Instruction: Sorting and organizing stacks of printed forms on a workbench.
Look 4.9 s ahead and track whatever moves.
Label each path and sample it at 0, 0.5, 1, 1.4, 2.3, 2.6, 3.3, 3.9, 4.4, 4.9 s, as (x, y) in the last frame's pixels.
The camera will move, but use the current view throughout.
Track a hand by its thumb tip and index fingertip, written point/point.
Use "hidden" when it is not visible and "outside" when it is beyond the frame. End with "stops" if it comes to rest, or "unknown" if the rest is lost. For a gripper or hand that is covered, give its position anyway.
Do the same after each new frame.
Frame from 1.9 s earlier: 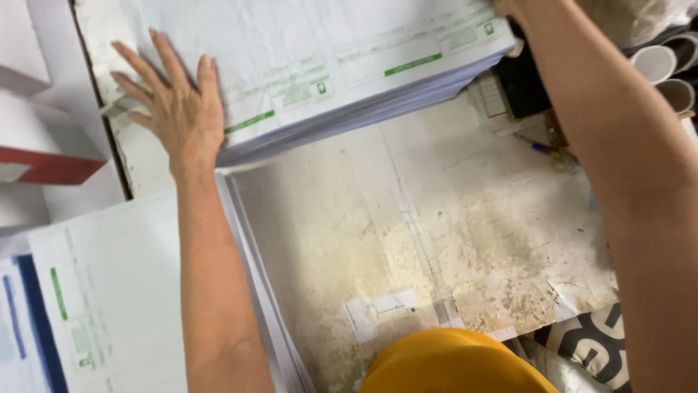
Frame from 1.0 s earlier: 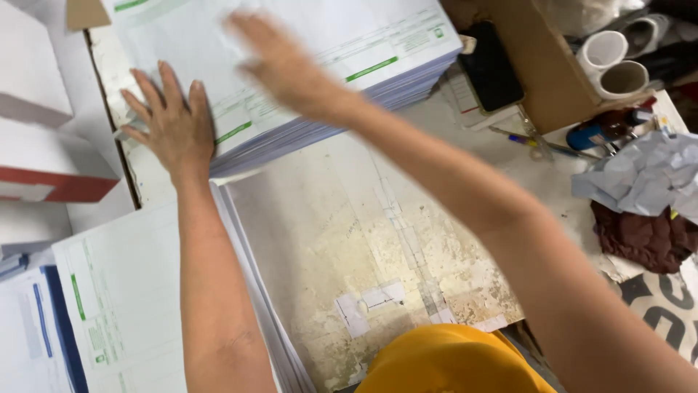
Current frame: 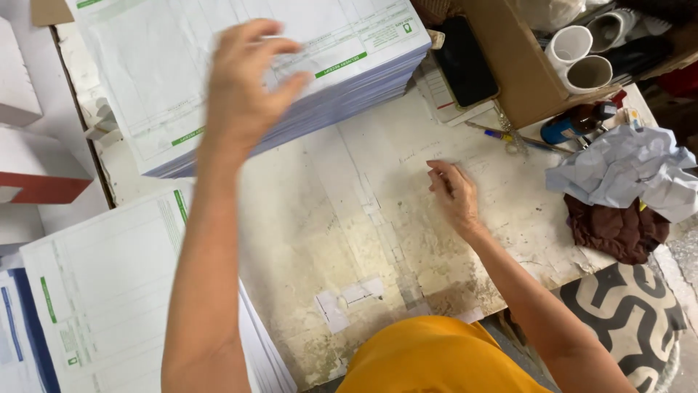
wrinkled green-printed form sheets: (245, 52) (245, 52) (244, 58) (234, 65) (244, 62) (251, 58) (235, 62) (375, 229) (373, 254) (373, 254)
flat worn wooden stick: (435, 38) (435, 38) (435, 38) (435, 38) (435, 38) (435, 38) (435, 38) (435, 38) (457, 43) (495, 48)
left hand: (299, 79)/(286, 50) (352, 86)/(347, 42) (364, 68)/(357, 41) (366, 44)/(358, 45) (362, 37)/(354, 45) (365, 81)/(362, 43) (343, 52)/(339, 55) (424, 268)/(416, 271) (363, 131)/(345, 90) (343, 118)/(328, 78)
right hand: (434, 175)/(431, 165) (441, 176)/(435, 170) (446, 175)/(440, 169) (448, 174)/(442, 169) (449, 175)/(442, 170) (448, 175)/(441, 170) (448, 174)/(441, 169) (501, 86)/(485, 74) (473, 29)/(456, 59) (529, 52)/(519, 71)

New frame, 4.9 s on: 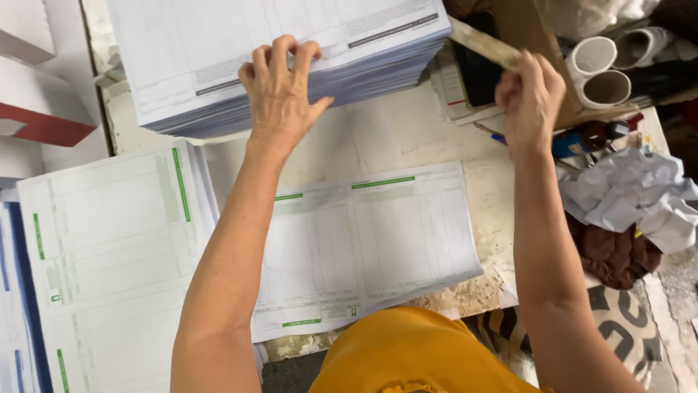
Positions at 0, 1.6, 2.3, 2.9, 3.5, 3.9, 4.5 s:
wrinkled green-printed form sheets: (358, 251) (358, 251) (358, 251) (330, 246) (318, 277) stops
flat worn wooden stick: (489, 46) (295, 64) (295, 64) (295, 64) hidden hidden hidden
left hand: (332, 100)/(319, 55) (156, 140)/(98, 66) (181, 202)/(108, 160) outside (317, 382)/outside (298, 374)/(309, 378) outside/(249, 381)
right hand: (528, 57)/(516, 76) (395, 31)/(399, 4) (346, 157)/(336, 138) (330, 262)/(307, 246) (356, 62)/(347, 26) unknown

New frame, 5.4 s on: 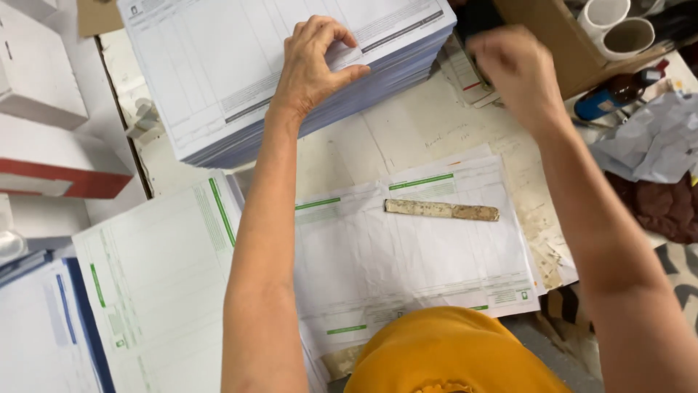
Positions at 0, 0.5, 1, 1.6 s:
left hand: (370, 77)/(354, 49) (369, 76)/(354, 54) (343, 46)/(345, 29) (348, 55)/(349, 27)
right hand: (478, 63)/(473, 55) outside/(456, 7) (427, 3)/(442, 11) outside/(446, 12)

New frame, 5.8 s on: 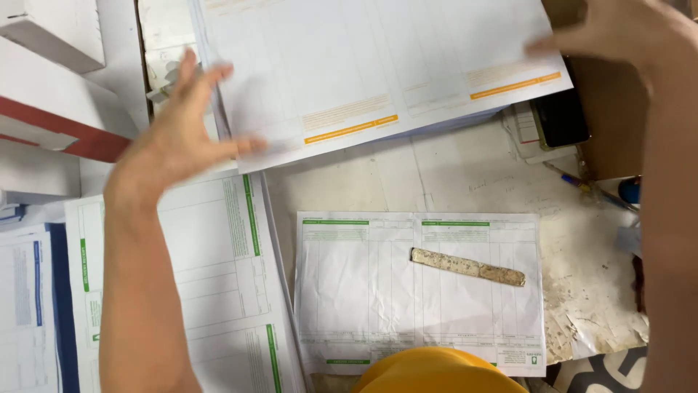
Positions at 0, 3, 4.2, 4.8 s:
flat worn wooden stick: (468, 267) (468, 267) (462, 256) (605, 97)
orange-printed form sheets: (376, 60) (365, 58) (358, 33) (358, 33)
left hand: (261, 144)/(224, 70) (251, 144)/(232, 113) (325, 137)/(309, 94) (324, 124)/(311, 98)
right hand: (537, 62)/(567, 5) (504, 94)/(512, 50) (454, 258)/(460, 239) (557, 114)/(572, 81)

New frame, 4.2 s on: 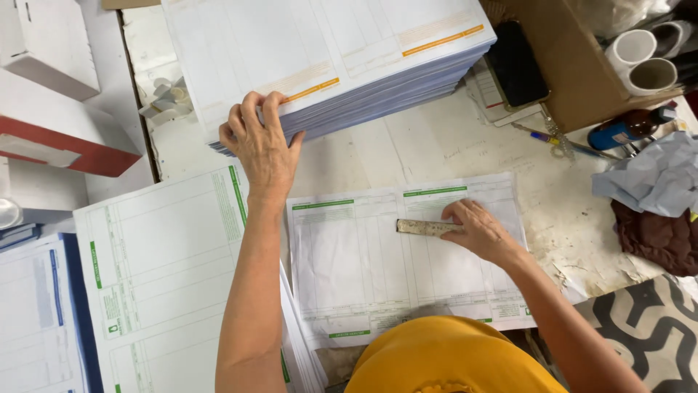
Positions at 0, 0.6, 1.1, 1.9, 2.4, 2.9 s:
flat worn wooden stick: (445, 229) (537, 58) (506, 35) (510, 48) (416, 20) (420, 51)
left hand: (304, 136)/(281, 97) (301, 124)/(284, 100) (302, 123)/(285, 103) (301, 125)/(282, 105) (299, 125)/(283, 106) (296, 129)/(280, 111)
right hand: (443, 237)/(446, 218) (508, 84)/(515, 53) (490, 46)/(492, 30) (483, 59)/(479, 34) (412, 49)/outside (443, 257)/(428, 224)

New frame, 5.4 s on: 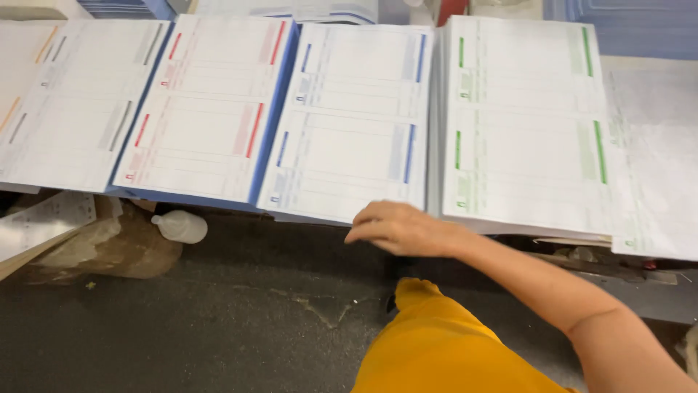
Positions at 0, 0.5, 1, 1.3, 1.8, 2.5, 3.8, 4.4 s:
right hand: (367, 240)/(350, 237) outside (416, 3)/(419, 5) (412, 1)/outside (333, 44)/(334, 47) (86, 184)/(99, 189) outside outside

